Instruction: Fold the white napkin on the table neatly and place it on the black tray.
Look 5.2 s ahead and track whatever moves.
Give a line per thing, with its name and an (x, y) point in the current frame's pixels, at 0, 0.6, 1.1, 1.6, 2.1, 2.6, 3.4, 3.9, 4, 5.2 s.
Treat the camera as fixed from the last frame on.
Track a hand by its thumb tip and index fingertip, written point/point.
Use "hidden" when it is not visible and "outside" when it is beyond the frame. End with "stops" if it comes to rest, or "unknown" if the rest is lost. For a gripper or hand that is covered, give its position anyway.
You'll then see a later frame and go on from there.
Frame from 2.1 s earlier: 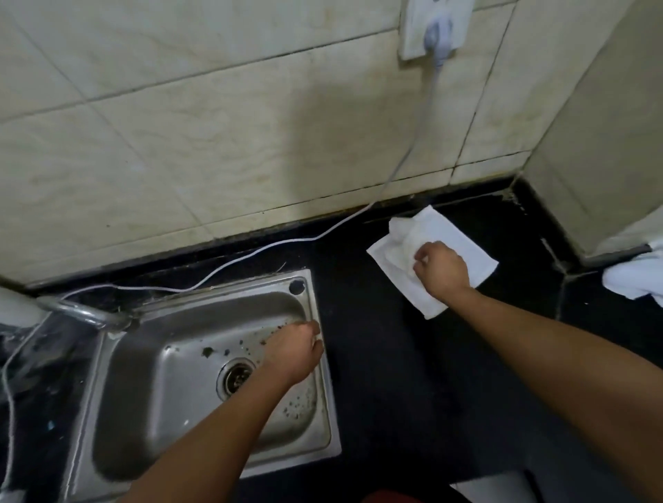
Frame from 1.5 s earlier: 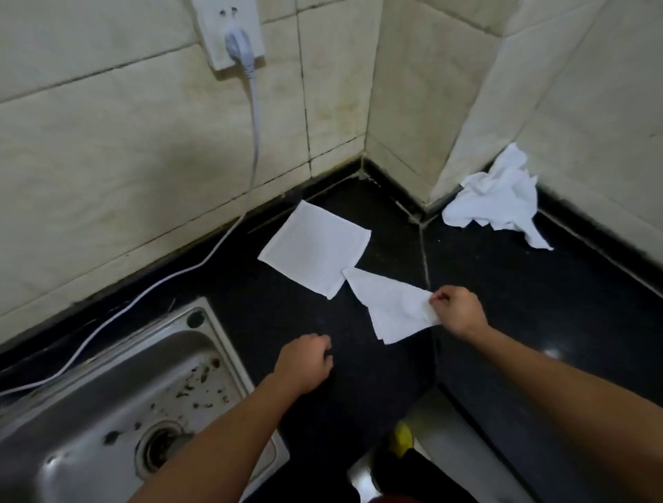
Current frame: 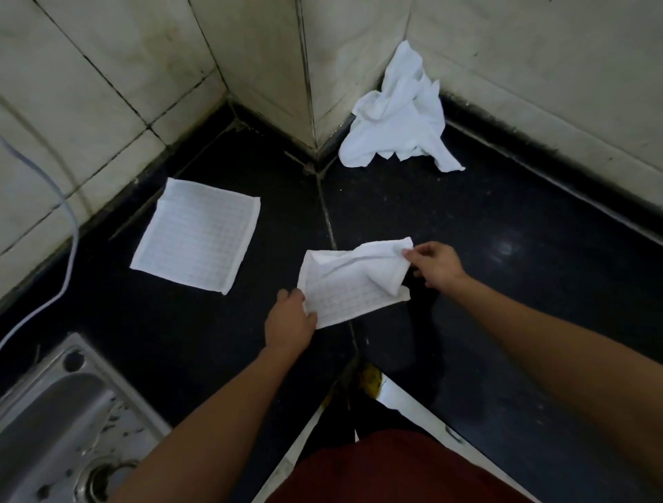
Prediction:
white square napkin: (354, 282) (354, 299) (353, 294) (346, 284) (350, 290) (351, 288) (348, 266) (342, 262) (344, 262) (318, 266)
left hand: (313, 310)/(302, 299) (308, 337)/(303, 331) (306, 258)/(302, 261) (322, 319)/(319, 319) (344, 352)/(333, 335) (317, 352)/(317, 349) (292, 250)/(294, 250) (315, 270)/(314, 270) (312, 285)/(310, 287) (265, 297)/(263, 286)
right hand: (402, 250)/(411, 256) (415, 285)/(413, 274) (398, 249)/(397, 244) (389, 291)/(404, 283) (408, 319)/(414, 313) (413, 328)/(408, 320) (393, 240)/(396, 243) (362, 269)/(364, 272) (369, 281)/(371, 285) (321, 253)/(330, 252)

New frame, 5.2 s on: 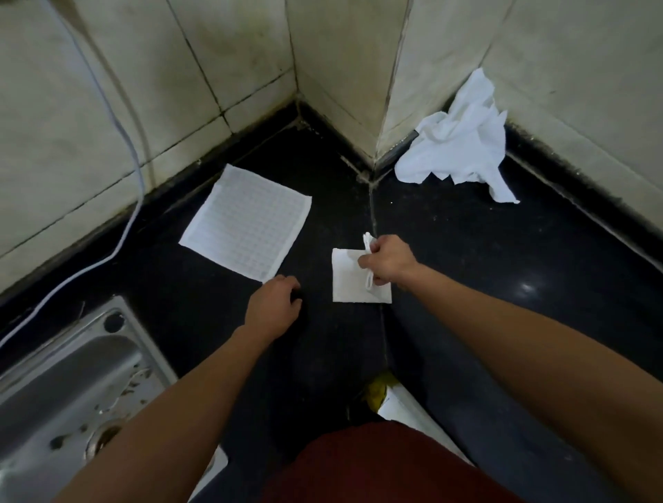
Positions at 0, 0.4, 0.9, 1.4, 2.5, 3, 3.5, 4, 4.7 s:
white square napkin: (357, 275) (349, 278) (348, 274) (356, 275) (507, 354) outside outside hidden hidden
left hand: (300, 297)/(298, 285) (272, 318)/(270, 308) (334, 289)/(337, 262) (333, 290)/(334, 266) (405, 308)/(409, 297) outside outside unknown
right hand: (363, 263)/(372, 263) (324, 277)/(343, 271) (366, 286)/(359, 263) (362, 263)/(362, 244) (500, 332)/(505, 333) outside outside unknown

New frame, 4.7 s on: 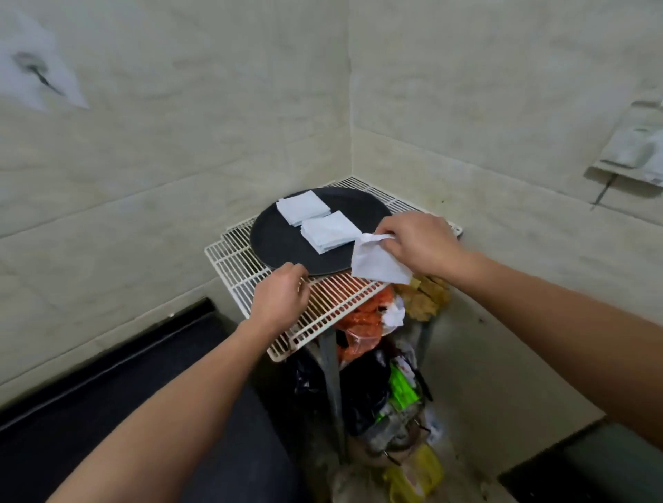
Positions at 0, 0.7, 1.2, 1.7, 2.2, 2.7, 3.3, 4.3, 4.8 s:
white square napkin: (377, 260) (306, 191) (299, 204) (292, 204) (295, 198) (310, 198) hidden hidden hidden
left hand: (307, 281)/(307, 278) (285, 228)/(278, 226) (280, 214)/(276, 215) (289, 210)/(280, 200) (272, 212)/(265, 207) (161, 352)/(154, 357) unknown
right hand: (380, 234)/(374, 230) (305, 176)/(302, 178) (288, 197)/(287, 197) (301, 202)/(296, 193) (299, 191)/(298, 186) (186, 290)/(186, 292) outside unknown

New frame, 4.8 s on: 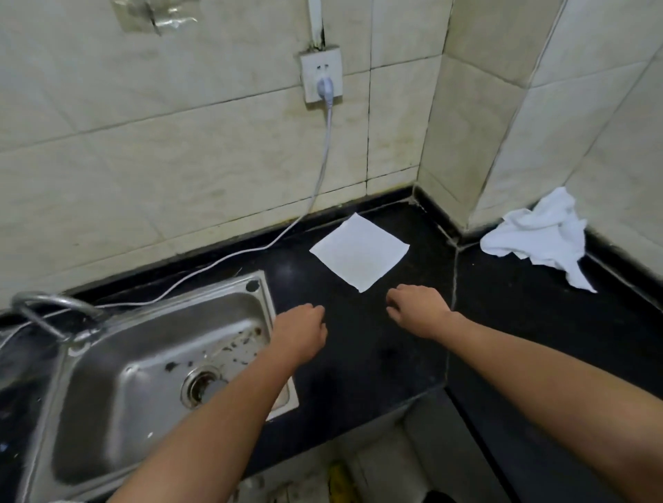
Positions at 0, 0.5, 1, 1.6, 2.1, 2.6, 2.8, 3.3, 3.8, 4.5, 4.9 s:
white square napkin: (359, 251) (359, 251) (358, 252) (360, 279) (358, 279) (358, 282) (357, 280) (356, 282) (340, 277) (328, 286) (333, 289)
left hand: (324, 319)/(319, 320) (351, 292)/(349, 293) (361, 285)/(364, 278) (338, 312)/(336, 311) (319, 281)/(322, 279) (316, 268)/(317, 267) (323, 274)/(323, 270) (324, 294)/(322, 280) (307, 289)/(307, 282) (312, 290)/(310, 280) (319, 291)/(315, 276)
right hand: (387, 304)/(388, 300) (408, 258)/(410, 258) (400, 249)/(401, 247) (401, 290)/(402, 287) (391, 263)/(393, 263) (381, 253)/(387, 256) (384, 256)/(391, 255) (384, 268)/(392, 269) (343, 264)/(347, 259) (332, 268)/(332, 262) (330, 272)/(334, 263)

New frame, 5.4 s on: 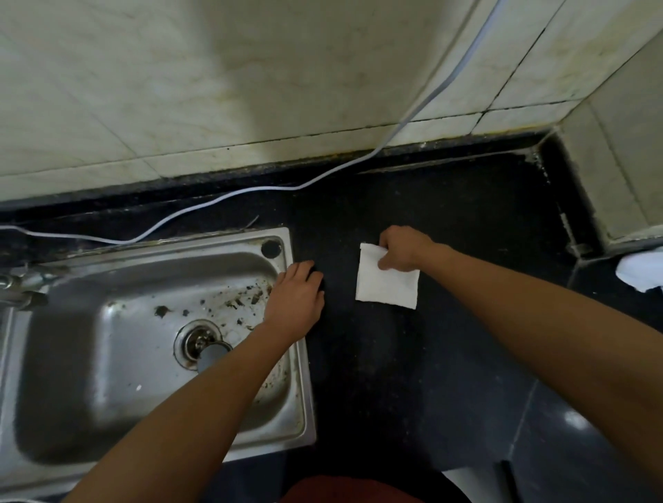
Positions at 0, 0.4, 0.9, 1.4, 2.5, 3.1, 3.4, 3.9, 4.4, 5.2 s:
white square napkin: (386, 278) (411, 270) (653, 416) outside hidden hidden hidden hidden hidden hidden
left hand: (320, 292)/(318, 276) (341, 277)/(337, 273) (545, 343)/(534, 331) outside unknown
right hand: (381, 265)/(382, 251) (409, 268)/(425, 264) outside outside unknown

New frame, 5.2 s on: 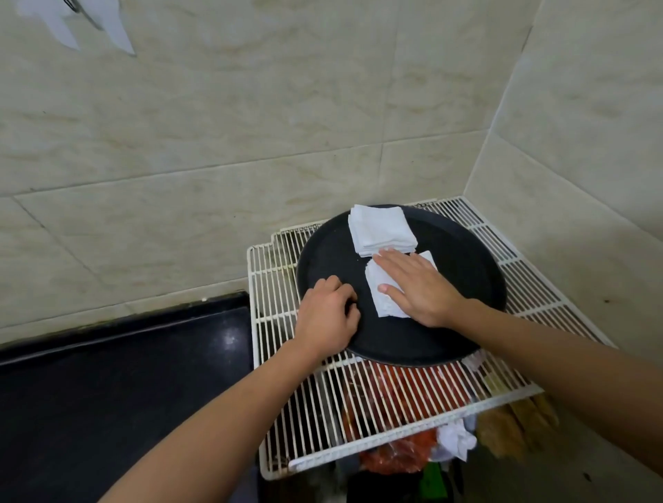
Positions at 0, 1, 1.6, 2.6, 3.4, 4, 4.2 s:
left hand: (356, 301)/(353, 296) outside unknown
right hand: (382, 284)/(377, 253) outside outside outside outside outside outside

